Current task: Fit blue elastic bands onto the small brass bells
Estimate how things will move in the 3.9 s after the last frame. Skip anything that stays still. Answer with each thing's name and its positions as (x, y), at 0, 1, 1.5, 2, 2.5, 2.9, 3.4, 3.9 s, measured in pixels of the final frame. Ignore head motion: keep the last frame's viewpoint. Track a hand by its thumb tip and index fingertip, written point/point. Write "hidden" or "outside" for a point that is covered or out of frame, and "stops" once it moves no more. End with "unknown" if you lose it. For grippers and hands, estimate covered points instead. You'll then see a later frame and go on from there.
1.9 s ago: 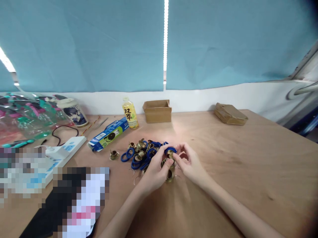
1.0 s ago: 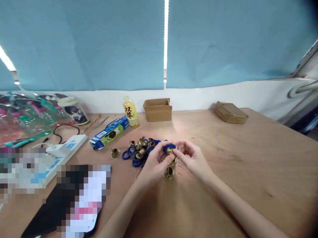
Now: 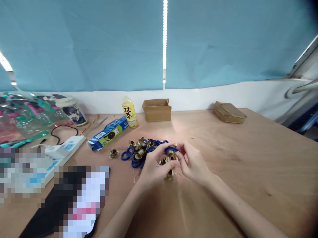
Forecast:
blue elastic band: (171, 150) (167, 148) (167, 149) (164, 147) (167, 150) (150, 149) (129, 141) (130, 149)
small brass bell: (171, 153) (167, 146) (166, 145) (164, 144) (170, 148) (171, 144) (170, 148) (170, 151)
left hand: (177, 162)/(176, 146) (171, 153)/(169, 141) (167, 152)/(168, 143) (164, 150)/(164, 146) (168, 150)/(165, 148) (157, 144)/(156, 143) (128, 139)/(125, 136) (127, 148)/(130, 144)
right hand: (178, 154)/(177, 153) (179, 154)/(172, 151) (180, 152)/(174, 153) (185, 151)/(180, 145) (173, 147)/(173, 149) (176, 144)/(177, 149) (175, 146)/(179, 154) (167, 155)/(176, 157)

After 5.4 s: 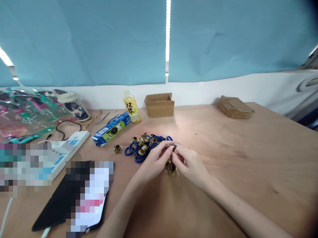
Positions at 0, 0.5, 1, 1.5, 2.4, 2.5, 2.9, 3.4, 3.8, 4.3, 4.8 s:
small brass bell: (173, 149) (175, 149) (162, 141) (124, 139) hidden hidden hidden hidden hidden hidden (126, 142)
left hand: (173, 149)/(178, 143) (175, 149)/(181, 145) (160, 137)/(165, 134) (126, 138)/(125, 134) (129, 141)/(129, 139) (129, 141)/(129, 140) (128, 142)/(131, 139) (127, 137)/(128, 136) (132, 136)/(134, 136) (147, 139)/(144, 139) (150, 134)/(144, 131)
right hand: (174, 154)/(180, 164) (176, 154)/(184, 165) (179, 155)/(180, 163) (176, 152)/(175, 159) (178, 147)/(176, 153) (179, 147)/(177, 151) (180, 147)/(180, 153) (182, 144)/(188, 154) (181, 143)/(182, 152) (179, 146)/(174, 145) (181, 144)/(178, 149)

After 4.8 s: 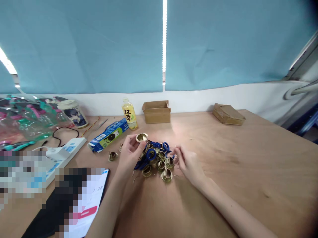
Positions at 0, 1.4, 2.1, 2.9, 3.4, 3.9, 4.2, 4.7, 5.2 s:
small brass bell: (142, 138) (158, 151) (157, 152) (158, 151) (161, 153) (159, 153) (155, 150) (156, 148) (164, 155)
left hand: (147, 140)/(141, 137) (153, 144)/(166, 153) (151, 144)/(166, 158) (151, 142)/(166, 150) (155, 145)/(170, 157) (153, 146)/(169, 158) (148, 143)/(165, 150) (151, 147)/(158, 145) (163, 151)/(165, 156)
right hand: (176, 150)/(173, 155) (174, 150)/(173, 159) (170, 156)/(168, 164) (167, 157)/(164, 161) (169, 156)/(169, 169) (168, 156)/(166, 160) (166, 158)/(163, 164) (175, 149)/(175, 160) (175, 149)/(178, 160)

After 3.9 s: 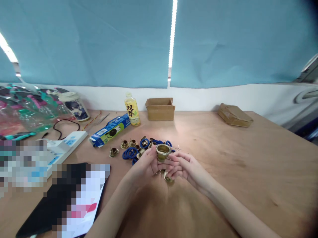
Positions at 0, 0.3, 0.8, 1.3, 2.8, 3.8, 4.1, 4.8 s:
small brass bell: (163, 152) (159, 149) (160, 146) (168, 154) (172, 157) stops
left hand: (158, 144)/(175, 158) (153, 141)/(170, 150) (156, 146)/(163, 144) (168, 150)/(169, 155) (175, 157)/(176, 154) (174, 154)/(172, 158) (173, 155)/(172, 158) (176, 157)/(173, 157)
right hand: (173, 156)/(170, 160) (171, 158)/(167, 163) (181, 148)/(181, 160) (180, 149)/(183, 161) (181, 154)/(184, 160) (186, 160)/(182, 160) (183, 153)/(181, 155) (181, 153)/(183, 163)

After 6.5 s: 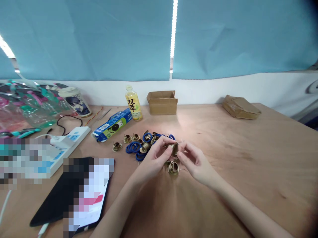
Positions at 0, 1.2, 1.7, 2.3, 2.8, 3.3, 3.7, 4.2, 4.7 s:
small brass bell: (174, 149) (175, 149) (174, 149) (175, 150) (175, 150) (176, 152) (165, 138) (173, 146) (174, 150)
left hand: (177, 147)/(178, 146) (175, 148)/(177, 145) (175, 148)/(178, 145) (174, 151)/(176, 147) (174, 151)/(176, 147) (176, 152)/(179, 148) (170, 140)/(163, 135) (173, 141)/(175, 141) (176, 144)/(176, 147)
right hand: (177, 153)/(180, 158) (179, 155)/(176, 158) (179, 155)/(177, 158) (177, 159)/(176, 160) (180, 159)/(177, 160) (179, 159)/(176, 159) (191, 146)/(188, 144) (184, 152)/(176, 152) (175, 157)/(176, 159)

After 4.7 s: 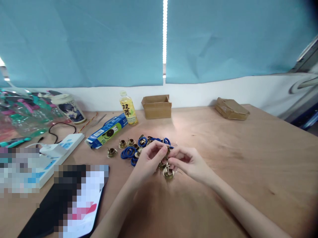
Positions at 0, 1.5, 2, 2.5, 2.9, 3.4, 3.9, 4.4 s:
left hand: (169, 147)/(169, 151) (172, 147)/(171, 155) (171, 148)/(170, 155) (168, 151)/(170, 153) (166, 153)/(168, 155) (167, 154)/(168, 155) stops
right hand: (169, 161)/(170, 162) (172, 161)/(178, 164) (172, 161)/(176, 165) (172, 164)/(169, 167) (170, 165)/(167, 170) (172, 165)/(167, 168) (173, 164)/(165, 168) (173, 163)/(169, 170)

